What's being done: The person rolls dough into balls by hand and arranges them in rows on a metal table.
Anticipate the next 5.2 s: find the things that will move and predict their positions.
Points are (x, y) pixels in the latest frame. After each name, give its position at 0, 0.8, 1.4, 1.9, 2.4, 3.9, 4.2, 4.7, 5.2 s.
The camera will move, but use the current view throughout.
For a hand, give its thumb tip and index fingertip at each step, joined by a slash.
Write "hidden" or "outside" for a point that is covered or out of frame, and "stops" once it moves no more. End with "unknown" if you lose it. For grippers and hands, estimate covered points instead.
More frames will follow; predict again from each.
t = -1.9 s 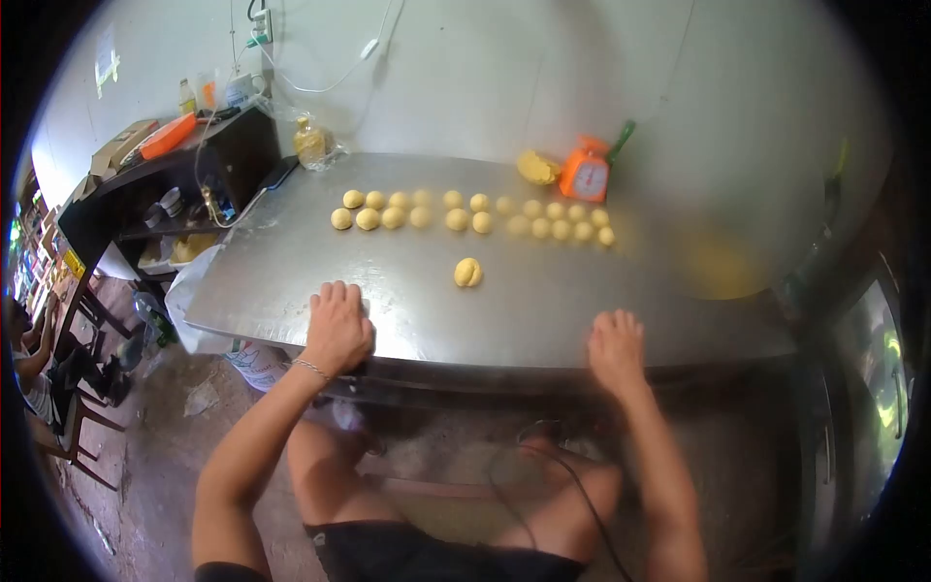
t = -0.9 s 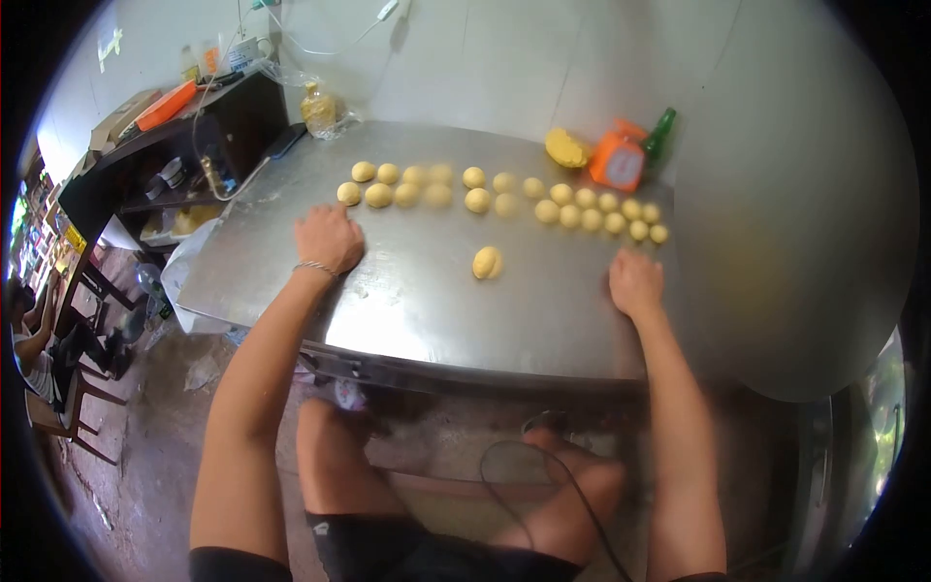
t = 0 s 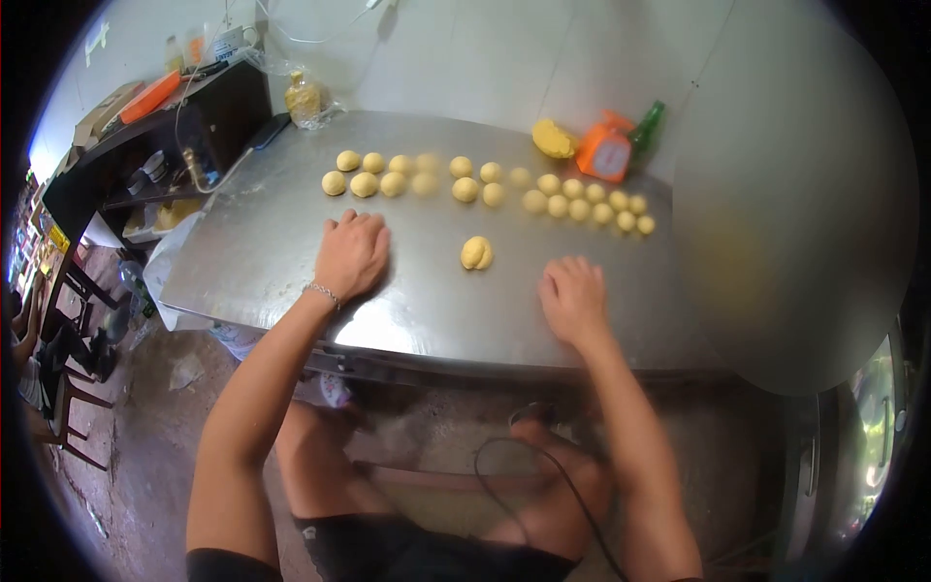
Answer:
left hand: (381, 234)/(375, 238) (308, 254)/(300, 245) (388, 213)/(381, 220) (344, 206)/(337, 201) (359, 280)/(358, 275) (416, 277)/(405, 278) (416, 227)/(406, 233) (345, 234)/(338, 230) (413, 267)/(402, 271)
right hand: (547, 284)/(552, 284) (612, 303)/(615, 298) (538, 260)/(544, 260) (591, 247)/(595, 246) (575, 313)/(577, 311) (540, 302)/(543, 302) (535, 254)/(541, 257) (598, 275)/(598, 276) (549, 299)/(555, 301)

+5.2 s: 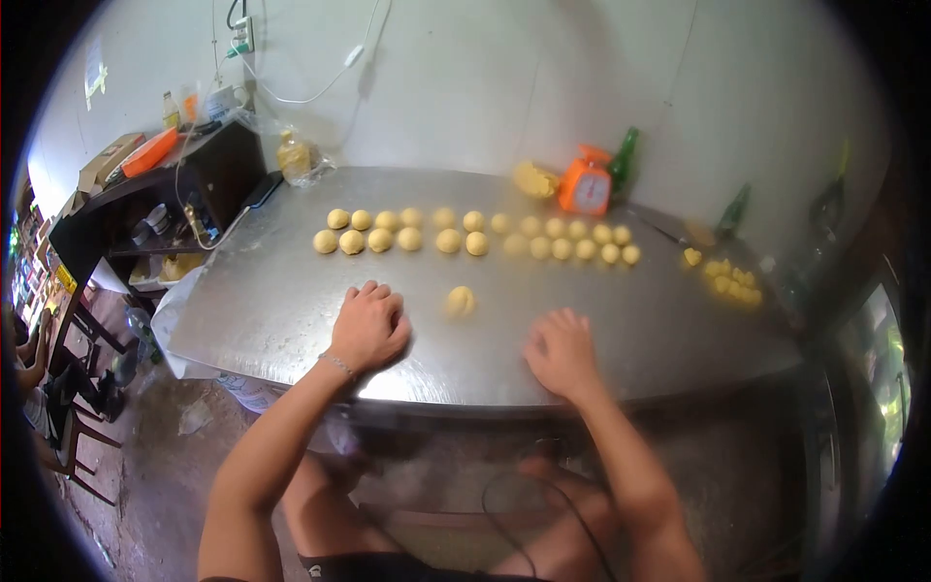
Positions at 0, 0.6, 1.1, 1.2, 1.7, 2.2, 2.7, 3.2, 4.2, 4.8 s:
left hand: (400, 319)/(391, 323) (358, 279)/(352, 274) (400, 321)/(391, 327) (408, 311)/(399, 317) (368, 274)/(361, 274) (395, 331)/(385, 330) (400, 268)/(391, 276) (365, 310)/(359, 305) (369, 272)/(362, 273) (422, 314)/(404, 320)
right hand: (532, 340)/(539, 342) (575, 304)/(578, 306) (525, 359)/(529, 355) (513, 344)/(518, 339) (556, 297)/(561, 301) (524, 349)/(530, 349) (528, 277)/(534, 282) (569, 332)/(571, 328) (575, 294)/(577, 295) (516, 334)/(529, 338)

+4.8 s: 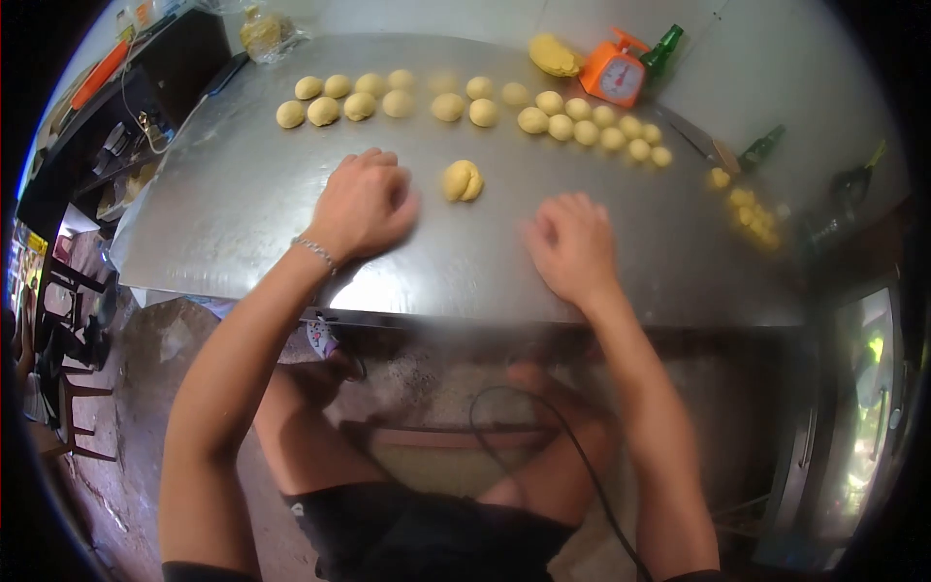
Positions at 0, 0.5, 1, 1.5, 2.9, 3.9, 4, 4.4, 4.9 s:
round yellow dough ball: hidden hidden hidden (333, 152) (258, 118) (257, 117) (257, 120) stops
round yellow dough ball: hidden hidden hidden (601, 192) (625, 213) (271, 93) stops
left hand: (409, 195)/(386, 204) (350, 147)/(340, 149) (405, 202)/(382, 209) (350, 152)/(327, 147) (264, 124)/(258, 111) (257, 128)/(254, 115) (255, 127)/(254, 111) (258, 130)/(252, 114) (253, 175)/(238, 130)
right hand: (532, 228)/(547, 235) (600, 187)/(602, 190) (537, 243)/(549, 246) (582, 188)/(600, 187) (614, 218)/(627, 205) (316, 66)/(304, 42) (379, 68)/(372, 40) (670, 256)/(690, 244) (687, 192)/(711, 195)

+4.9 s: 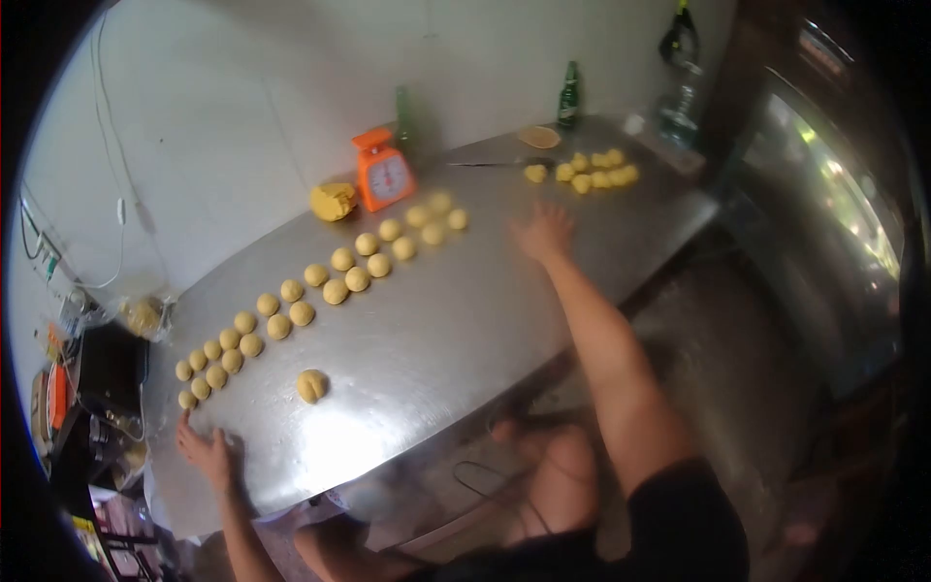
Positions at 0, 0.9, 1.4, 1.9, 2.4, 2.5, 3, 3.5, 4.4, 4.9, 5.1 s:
creased yellow dough lump: (311, 386) (311, 386) (311, 386) (311, 386) (311, 386) (311, 386) (311, 386) (311, 386) (311, 386) (320, 384) (267, 429)
small yellow dough piece: (535, 173) hidden hidden (541, 223) (541, 222) (543, 221) (545, 219) (546, 218) (469, 291) (444, 340) (487, 336)
left hand: (214, 434)/(185, 411) (243, 428)/(214, 407) (245, 425)/(228, 418) (243, 430)/(230, 425) (242, 430)/(229, 426) (242, 430)/(229, 426) (246, 430)/(231, 425) (243, 432)/(230, 428) (302, 400)/(280, 384) (330, 397)/(312, 380) (281, 442)/(269, 430)
right hand: (511, 220)/(538, 199) (528, 178)/(532, 162) (538, 197)/(541, 183) (535, 228)/(542, 206) (538, 230)/(542, 210) (538, 229)/(542, 209) (538, 221)/(543, 207) (541, 221)/(545, 205) (464, 292)/(465, 270) (447, 340)/(436, 317) (489, 334)/(482, 317)

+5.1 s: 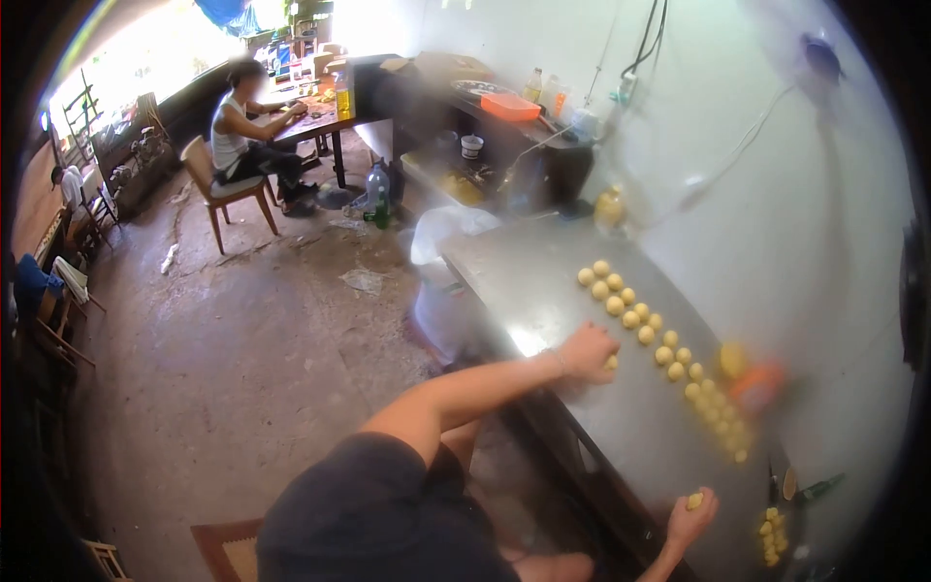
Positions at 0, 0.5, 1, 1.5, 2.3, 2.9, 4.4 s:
left hand: (608, 377)/(608, 363) (654, 406)/(655, 397) (625, 373)/(625, 365) (623, 408)/(628, 396) (643, 374)/(646, 367) (621, 407)/(627, 388) (636, 410)/(639, 399)
right hand: (690, 501)/(702, 493) (662, 413)/(666, 415) (685, 445)/(689, 445) (678, 455)/(681, 455) (695, 433)/(703, 434) (682, 472)/(691, 469) (678, 462)/(684, 460)

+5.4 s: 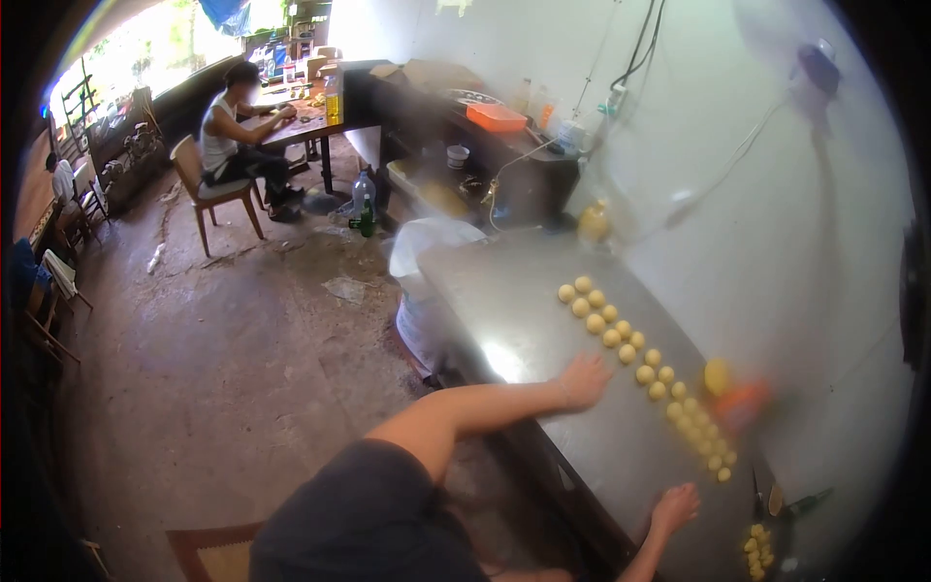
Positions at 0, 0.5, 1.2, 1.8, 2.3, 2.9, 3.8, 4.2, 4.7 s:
left hand: (598, 387)/(602, 378) (626, 443)/(627, 435) (620, 392)/(623, 385) (580, 400)/(583, 390) (625, 408)/(623, 401) (594, 401)/(596, 392) (635, 406)/(632, 402) (589, 371)/(587, 362) (602, 451)/(600, 444)
right hand: (681, 488)/(684, 489) (644, 473)/(652, 471) (679, 471)/(686, 471) (657, 513)/(660, 513) (657, 454)/(659, 457) (668, 504)/(669, 505) (676, 448)/(680, 447) (679, 501)/(683, 501) (637, 492)/(639, 494)

